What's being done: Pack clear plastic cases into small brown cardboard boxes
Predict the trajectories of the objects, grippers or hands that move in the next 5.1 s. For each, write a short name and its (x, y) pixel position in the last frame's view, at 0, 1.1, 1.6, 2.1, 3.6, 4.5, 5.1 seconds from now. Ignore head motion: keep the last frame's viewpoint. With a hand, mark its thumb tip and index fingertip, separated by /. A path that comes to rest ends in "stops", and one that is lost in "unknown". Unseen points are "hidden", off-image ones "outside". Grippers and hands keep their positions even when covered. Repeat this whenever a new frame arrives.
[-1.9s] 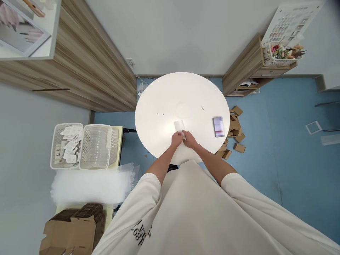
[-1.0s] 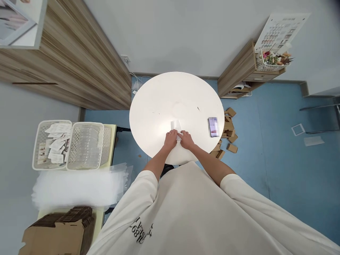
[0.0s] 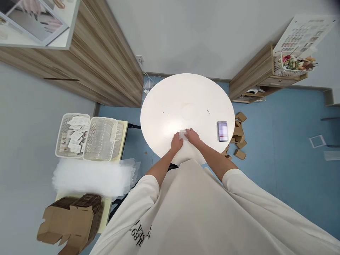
bubble-wrapped clear plastic case: (183, 134) (178, 132) (160, 126) stops
small brown cardboard box: (66, 224) (66, 224) (66, 224) (66, 224) (66, 224) (66, 224) (56, 234)
left hand: (181, 139)/(180, 134) (175, 145)/(178, 136) (156, 139)/(160, 129) (159, 141)/(162, 130) (93, 233)/(88, 227) (81, 244)/(87, 236) outside/(69, 251)
right hand: (186, 134)/(186, 132) (181, 140)/(180, 135) (162, 136)/(162, 128) (170, 141)/(170, 135) (107, 215)/(103, 213) (86, 228)/(79, 226) (75, 239)/(69, 238)

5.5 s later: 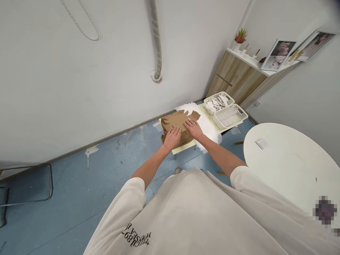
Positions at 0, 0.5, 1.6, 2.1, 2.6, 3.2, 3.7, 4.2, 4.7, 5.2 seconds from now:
small brown cardboard box: (179, 123) (217, 119) (290, 172) (279, 169) (284, 167) stops
left hand: (179, 136)/(183, 129) (215, 137)/(218, 128) (276, 175)/(282, 175) (263, 169)/(267, 169) (271, 172)/(272, 172) (273, 171)/(278, 172) (274, 171)/(278, 172) (271, 169)/(276, 172) (268, 159)/(275, 156) (274, 165)/(278, 163)
right hand: (188, 129)/(183, 124) (225, 132)/(221, 124) (290, 189)/(286, 181) (275, 183)/(273, 180) (280, 180)/(278, 180) (300, 177)/(294, 173) (298, 177)/(296, 174) (278, 178)/(287, 173) (280, 177)/(289, 172) (280, 177)/(290, 172)

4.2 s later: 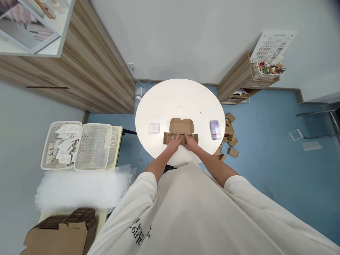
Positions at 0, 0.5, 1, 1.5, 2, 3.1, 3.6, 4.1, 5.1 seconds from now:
left hand: (176, 145)/(180, 142) (166, 143)/(168, 134) (173, 143)/(175, 136) (173, 142)/(175, 138) (172, 142)/(173, 142) (174, 145)/(178, 134) stops
right hand: (184, 145)/(185, 133) (183, 145)/(186, 132) (184, 145)/(186, 132) (184, 145)/(186, 131) (183, 146)/(186, 131) (196, 146)/(198, 136) (189, 142)/(189, 134) (190, 140)/(191, 141) (184, 147)/(187, 134)

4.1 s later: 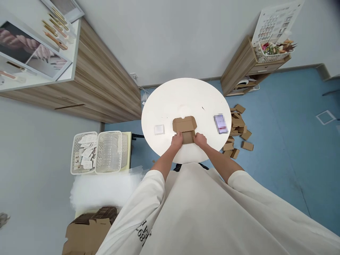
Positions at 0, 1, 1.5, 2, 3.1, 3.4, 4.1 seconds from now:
bubble-wrapped clear plastic case: (159, 130) (159, 130) (159, 130) (160, 129) (188, 138) stops
left hand: (181, 144)/(182, 133) (180, 144)/(182, 134) (166, 134)/(165, 131) (160, 132)/(156, 131) (183, 137)/(185, 134) (175, 131)/(173, 128) (175, 127)/(176, 129)
right hand: (195, 137)/(196, 138) (190, 144)/(191, 131) (191, 143)/(191, 132) (191, 143)/(191, 131) (191, 144)/(191, 132) (191, 144)/(192, 131) (194, 127)/(194, 125)

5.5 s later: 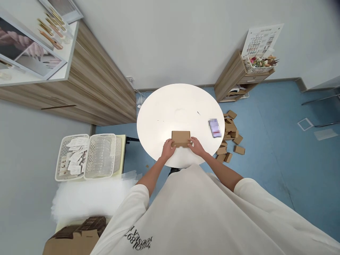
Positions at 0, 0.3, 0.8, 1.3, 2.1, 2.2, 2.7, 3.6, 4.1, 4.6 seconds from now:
small brown cardboard box: (181, 138) (181, 138) (181, 135) (181, 133) (181, 134) (181, 133) (181, 136) (182, 139) (186, 138) (192, 133)
left hand: (175, 146)/(175, 142) (175, 150)/(176, 143) (175, 141)/(172, 133) (173, 134)/(173, 131) (177, 144)/(174, 132) (176, 144)/(174, 132) (174, 143)/(174, 140) (172, 151)/(175, 148) (175, 151)/(176, 146) (191, 147)/(192, 142)
right hand: (189, 145)/(188, 140) (189, 147)/(188, 142) (191, 140)/(190, 133) (191, 134)/(189, 129) (186, 142)/(189, 131) (185, 141)/(188, 131) (189, 139)/(188, 138) (188, 148)/(186, 149) (189, 148)/(187, 146) (204, 144)/(203, 142)

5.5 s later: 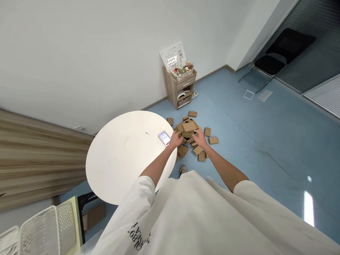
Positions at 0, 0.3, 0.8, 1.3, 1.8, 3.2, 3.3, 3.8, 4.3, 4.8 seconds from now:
clear plastic case: hidden hidden hidden hidden hidden hidden hidden (49, 242) (42, 245) (76, 209)
left hand: (183, 138)/(182, 133) (181, 141)/(181, 137) (167, 150)/(167, 145) (137, 181)/(137, 174) (120, 204)/(121, 196) outside/(49, 248) outside/(49, 247) outside/(49, 249) outside/(47, 250) (75, 218)/(73, 208)
right hand: (193, 134)/(193, 131) (192, 137)/(191, 136) (177, 144)/(175, 142) (149, 167)/(147, 166) (135, 189)/(133, 187) (53, 243)/(52, 242) (50, 245)/(52, 244) (53, 240)/(55, 239) (43, 242)/(43, 241) (82, 205)/(83, 200)

